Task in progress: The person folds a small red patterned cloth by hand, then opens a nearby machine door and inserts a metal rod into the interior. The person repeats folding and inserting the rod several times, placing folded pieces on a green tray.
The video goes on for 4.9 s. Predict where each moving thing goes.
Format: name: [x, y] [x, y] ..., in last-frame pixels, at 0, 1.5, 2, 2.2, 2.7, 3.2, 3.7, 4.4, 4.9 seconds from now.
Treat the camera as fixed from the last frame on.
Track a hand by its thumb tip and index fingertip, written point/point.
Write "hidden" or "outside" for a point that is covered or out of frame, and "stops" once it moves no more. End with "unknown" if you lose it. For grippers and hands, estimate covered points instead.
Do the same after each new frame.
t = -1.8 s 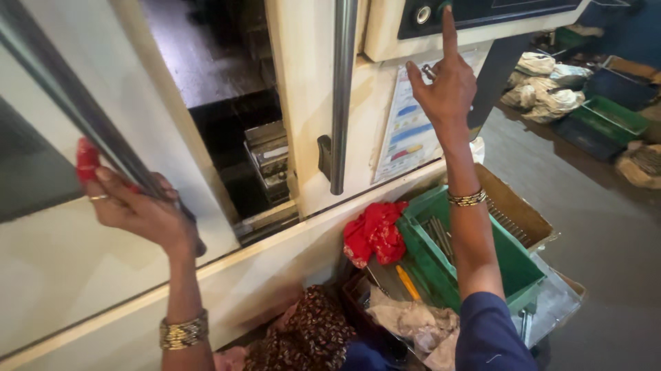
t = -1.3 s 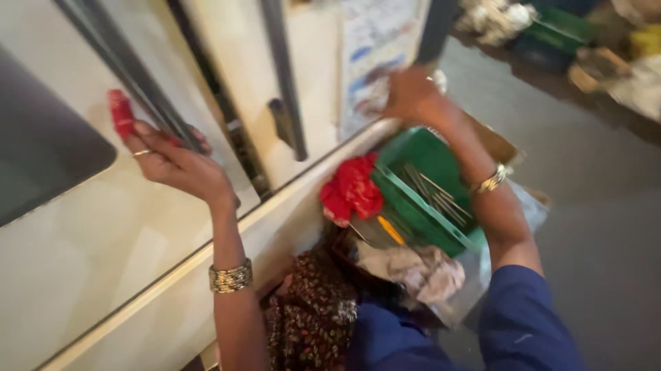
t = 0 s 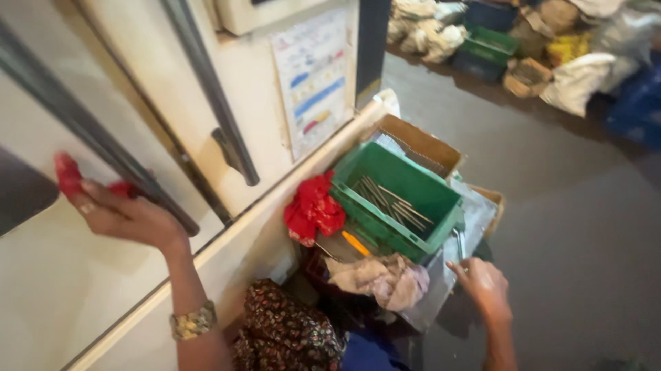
small red patterned cloth strip: [69, 175] [259, 294] [257, 296] [248, 294] [255, 313] [266, 331] [248, 294] [231, 296] [270, 305]
cream sliding machine door with window: [88, 232] outside stops
left hand: [90, 186]/[66, 161] [247, 300]/[264, 299] [249, 302]/[261, 288] [242, 303]/[258, 291] [250, 296]/[267, 293] [261, 307]/[262, 302] [242, 306]/[252, 284] [220, 308]/[239, 282] [256, 303]/[277, 294]
right hand: [451, 266]/[464, 270] [268, 304]/[253, 300] [266, 295]/[256, 294] [264, 308]/[257, 300] [269, 302]/[242, 301] [256, 310]/[245, 307] [259, 316]/[254, 324] [264, 309]/[248, 294] [284, 286]/[281, 286]

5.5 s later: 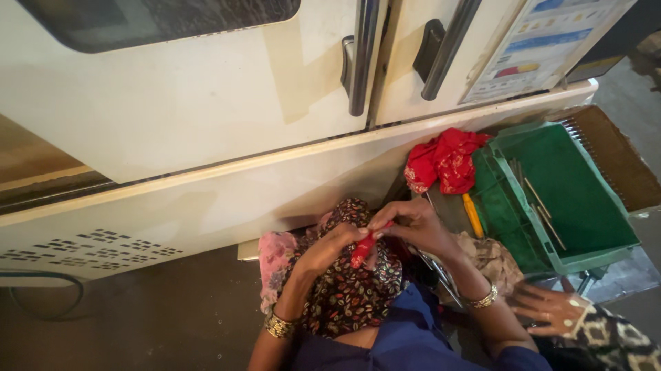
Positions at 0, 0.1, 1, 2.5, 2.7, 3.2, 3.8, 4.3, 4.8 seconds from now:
small red patterned cloth strip: [364, 245] [362, 249] [364, 204] [352, 230] [350, 246] [358, 238] [354, 229] stops
left hand: [365, 231]/[368, 257] [364, 237]/[368, 259] [360, 225]/[357, 214] [352, 230]/[343, 244] [354, 237]/[338, 254] [359, 232]/[350, 244] [357, 228]/[347, 241] [350, 214]/[347, 237] [355, 215]/[352, 235]
right hand: [380, 229]/[378, 226] [379, 231]/[378, 223] [369, 224]/[368, 216] [365, 236]/[359, 232] [362, 239]/[359, 232] [364, 218]/[363, 212] [364, 231]/[359, 213] [365, 231]/[364, 225] [372, 219]/[371, 207]

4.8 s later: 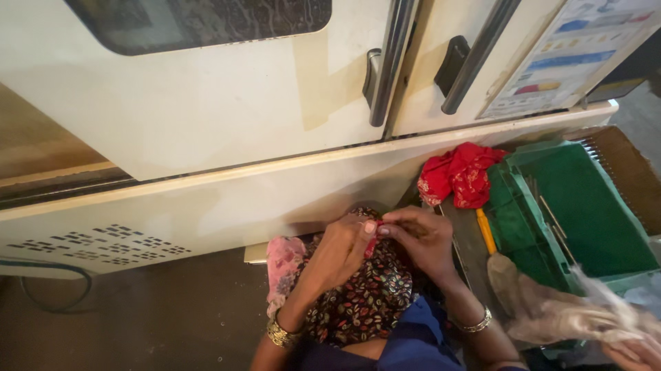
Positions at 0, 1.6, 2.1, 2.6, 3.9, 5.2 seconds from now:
small red patterned cloth strip: [372, 237] hidden [417, 317] [391, 245] [387, 232] [383, 241]
right hand: [387, 227]/[386, 214] outside/[458, 366] [423, 301]/[431, 292] [396, 258]/[400, 251] [399, 232]/[398, 225] [391, 219]/[391, 216]

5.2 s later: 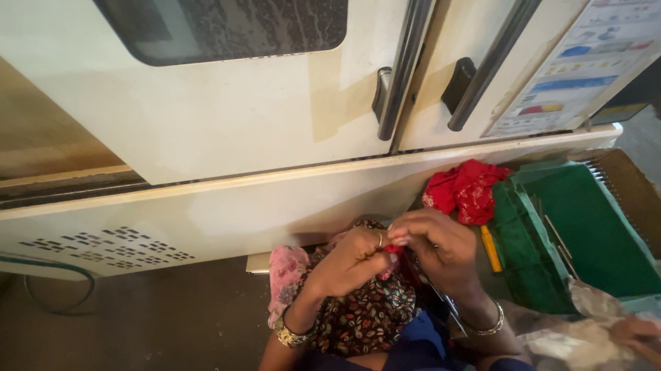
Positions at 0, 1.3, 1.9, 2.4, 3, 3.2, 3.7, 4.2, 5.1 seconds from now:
small red patterned cloth strip: [391, 253] [390, 241] [389, 228] [387, 233] [387, 235] [391, 233] [398, 232] [408, 263] [397, 258]
left hand: [387, 259]/[382, 265] [387, 244]/[392, 241] [379, 231]/[382, 243] [379, 227]/[378, 251] [383, 225]/[384, 252] [384, 227]/[385, 254] [395, 234]/[383, 255] [402, 247]/[386, 273] [399, 262]/[390, 263]
right hand: [400, 231]/[400, 229] [401, 237]/[399, 219] [403, 239]/[406, 197] [412, 223]/[419, 242] [405, 236]/[400, 220] [413, 231]/[410, 218] [406, 256]/[414, 241] [421, 248]/[408, 222] [399, 250]/[413, 260]

